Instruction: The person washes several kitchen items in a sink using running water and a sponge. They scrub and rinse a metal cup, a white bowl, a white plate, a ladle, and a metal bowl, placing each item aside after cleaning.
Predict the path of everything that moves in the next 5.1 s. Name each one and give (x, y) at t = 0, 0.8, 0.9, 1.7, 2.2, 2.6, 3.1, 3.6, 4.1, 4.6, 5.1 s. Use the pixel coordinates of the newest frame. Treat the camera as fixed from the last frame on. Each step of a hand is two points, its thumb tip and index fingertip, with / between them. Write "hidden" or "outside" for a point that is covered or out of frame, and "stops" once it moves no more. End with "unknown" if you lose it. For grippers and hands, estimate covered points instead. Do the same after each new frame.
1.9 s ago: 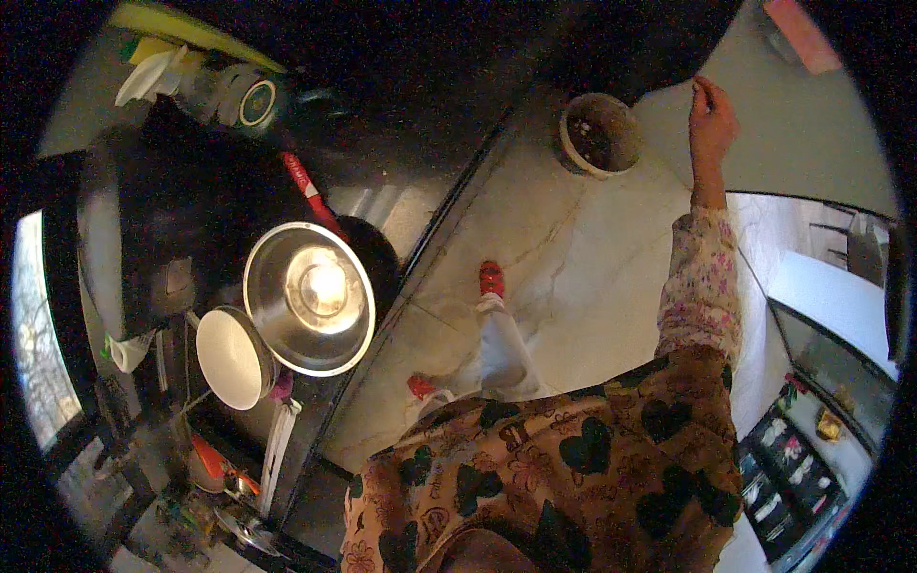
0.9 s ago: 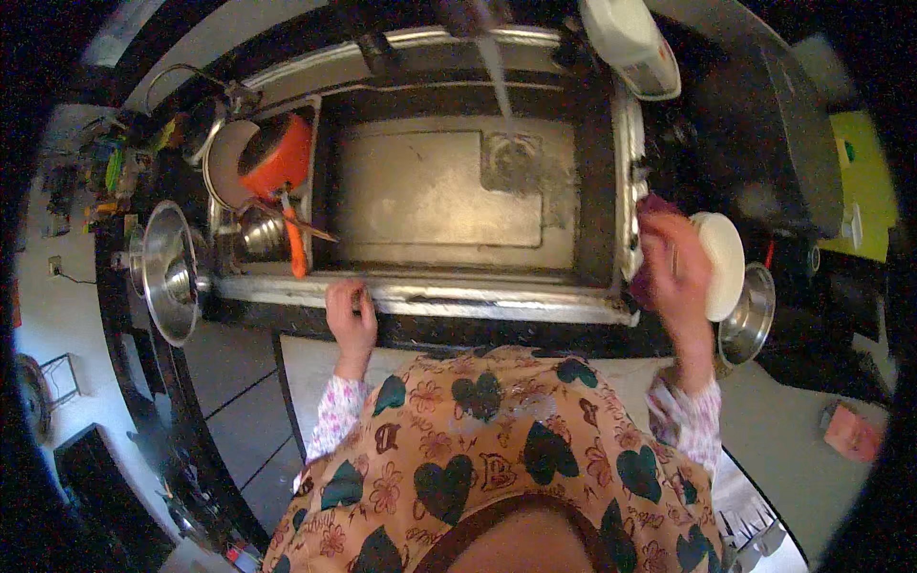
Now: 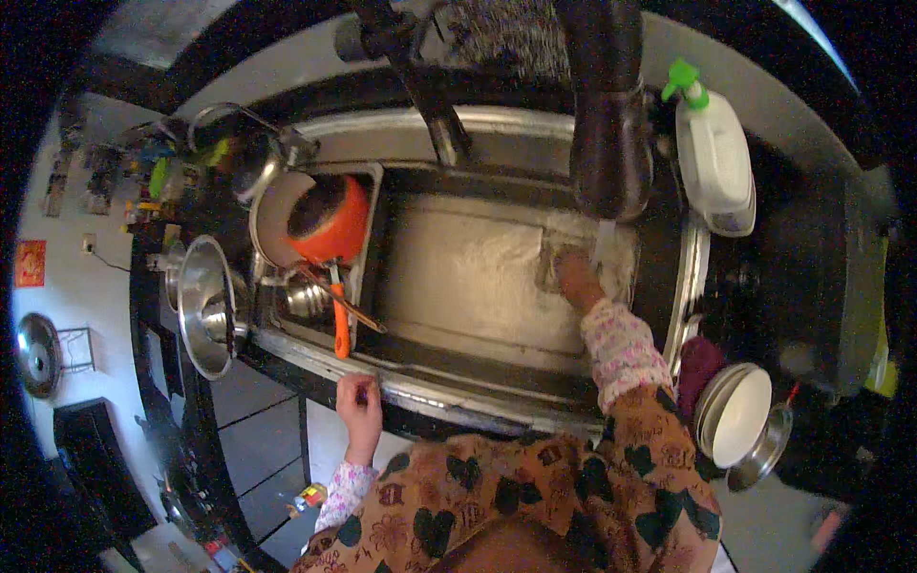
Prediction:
stainless steel bowl: (764, 448) (764, 448) (764, 448) (764, 448) (764, 448) (764, 448) (751, 457) (752, 481) (624, 352) (551, 301) (565, 266)
white bowl: (739, 415) (739, 415) (739, 415) (739, 415) (739, 415) (736, 429) (730, 421) (702, 441) (479, 316) (481, 300) (491, 313)
stack of white bowls: (712, 411) (712, 411) (712, 411) (712, 411) (712, 411) (715, 421) (715, 415) (694, 430) (481, 315) stops
left hand: (371, 383)/(370, 381) (367, 400)/(365, 400) (370, 397)/(369, 397) (389, 379)/(386, 376) (512, 378)/(511, 370) (707, 403)/(676, 364) (693, 412)/(697, 373) (666, 428)/(674, 383) (452, 322)/(453, 291) (459, 299)/(458, 278) (585, 326)/(581, 294)
right hand: (563, 263)/(565, 254) (547, 271)/(552, 266) (548, 267)/(553, 265) (536, 335)/(536, 332) (736, 500)/(739, 495) (787, 483)/(798, 480) (754, 458)/(754, 448) (743, 478)/(752, 462) (672, 361)/(680, 339) (609, 281)/(592, 250) (587, 252)/(599, 226)

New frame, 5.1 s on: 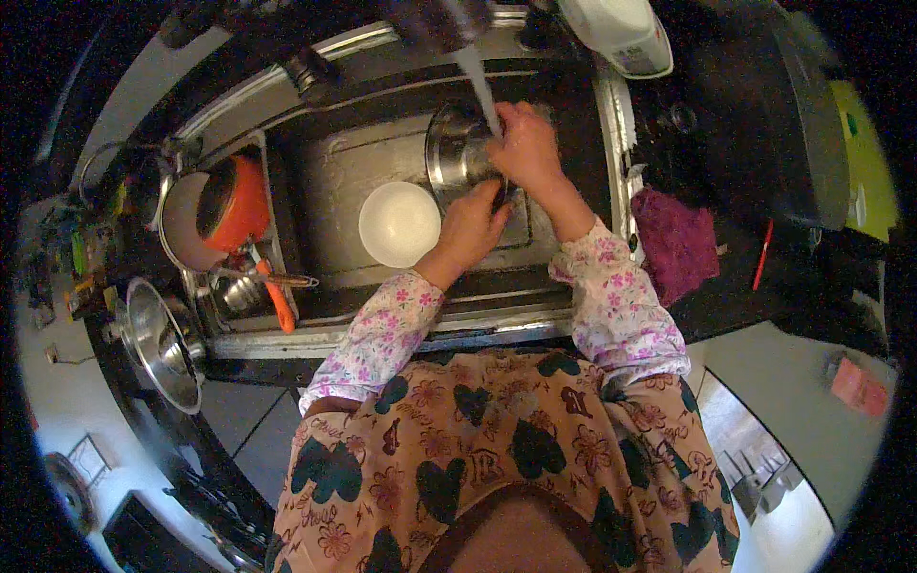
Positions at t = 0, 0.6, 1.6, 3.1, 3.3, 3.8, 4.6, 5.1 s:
stainless steel bowl: (464, 155) (461, 157) (483, 180) (488, 173) (481, 190) (463, 164) (473, 188) (451, 158)
grey scrubbing cloth: hidden (511, 138) (476, 172) (514, 180) (498, 177) (460, 171) (474, 162) (482, 158)
left hand: (512, 213)/(499, 183) (428, 176)/(430, 165) (454, 153)/(466, 172) (417, 150)/(448, 148) (433, 142)/(467, 158) (400, 166)/(430, 148) (425, 157)/(449, 151) (395, 154)/(422, 132)
right hand: (491, 138)/(497, 109) (509, 169)/(504, 151) (486, 179)/(482, 141) (509, 225)/(504, 185) (487, 156)/(480, 127) (463, 232)/(451, 196) (464, 163)/(461, 129) (463, 221)/(460, 179)

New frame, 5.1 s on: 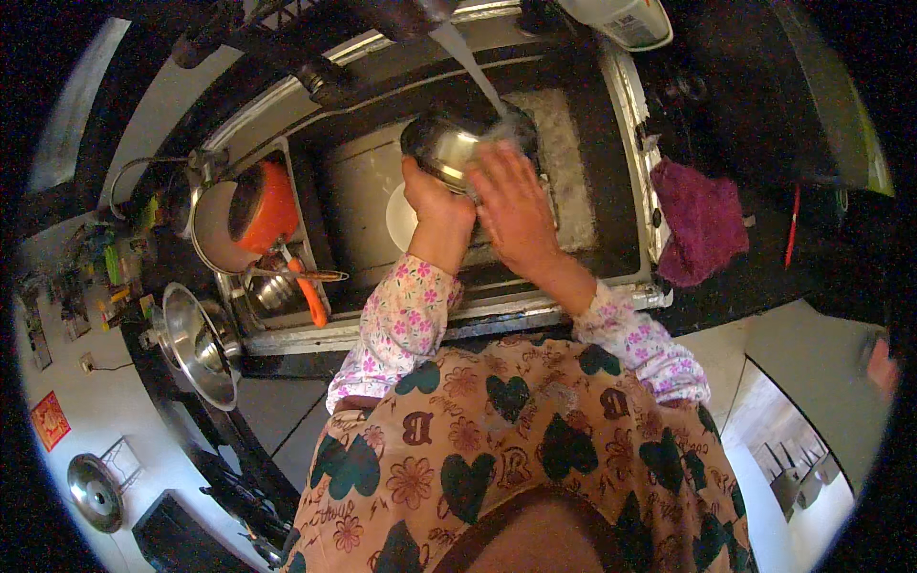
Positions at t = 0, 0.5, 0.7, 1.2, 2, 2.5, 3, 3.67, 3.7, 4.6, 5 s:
stainless steel bowl: (466, 146) (513, 147) (509, 167) (503, 166) (476, 159) (503, 167) (486, 164) (501, 163) (497, 157) (516, 126) (489, 137)
grey scrubbing cloth: (494, 143) (479, 130) (505, 100) (499, 195) (535, 170) (528, 113) (537, 151) (550, 120) (542, 129) (488, 213) (517, 129)
left hand: (412, 148)/(436, 125) (429, 147)/(457, 137) (447, 139)/(469, 158) (439, 137)/(475, 152) (430, 164)/(416, 129) (462, 166)/(455, 132) (436, 163)/(417, 144) (449, 175)/(447, 135) (444, 174)/(437, 134) (467, 145)/(453, 158) (434, 133)/(418, 153)
right hand: (482, 206)/(475, 165) (487, 190)/(463, 161) (516, 96)/(511, 77) (518, 195)/(531, 187) (527, 168)/(531, 164) (525, 116)/(531, 89) (528, 154)/(548, 145) (526, 127)/(545, 109) (528, 128)/(550, 113) (496, 172)/(483, 181) (513, 177)/(512, 167)

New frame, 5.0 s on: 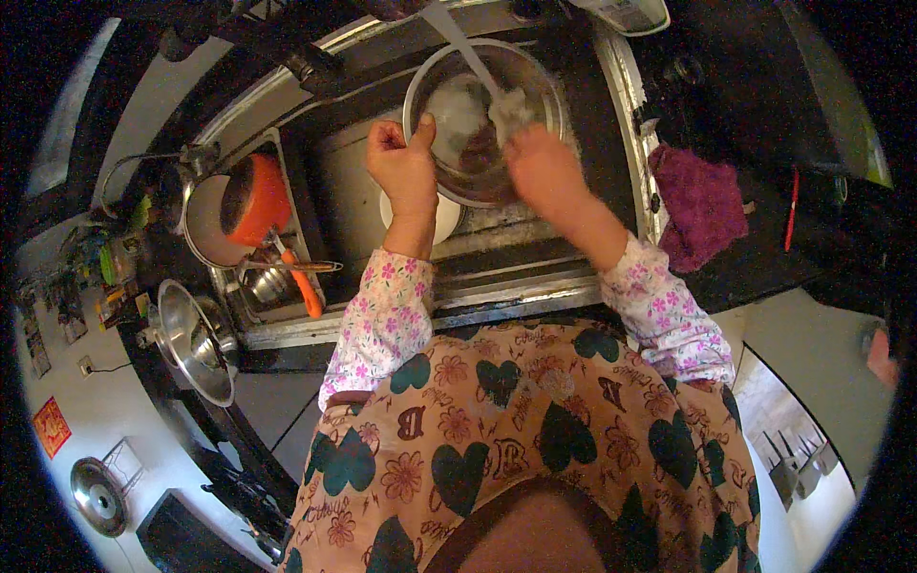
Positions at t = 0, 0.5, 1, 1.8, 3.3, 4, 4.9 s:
stainless steel bowl: (483, 122) (508, 137) (530, 101) (477, 119) (748, 246) stops
white bowl: (427, 213) (427, 213) (427, 213) (419, 199) (487, 115) (492, 113) (470, 121)
grey scrubbing cloth: (512, 115) (468, 179) (516, 195) (527, 228) stops
left hand: (427, 118)/(410, 139) (456, 129)/(439, 143) (481, 108)/(466, 117) (445, 239)/(436, 225) (436, 96)/(454, 89) (439, 132)/(452, 136) (437, 122)/(425, 104)
right hand: (508, 163)/(507, 152) (478, 183)/(475, 178) (528, 201)/(530, 189) (447, 93)/(461, 89) (701, 244)/(724, 235) (510, 96)/(507, 100) (524, 169)/(533, 128)

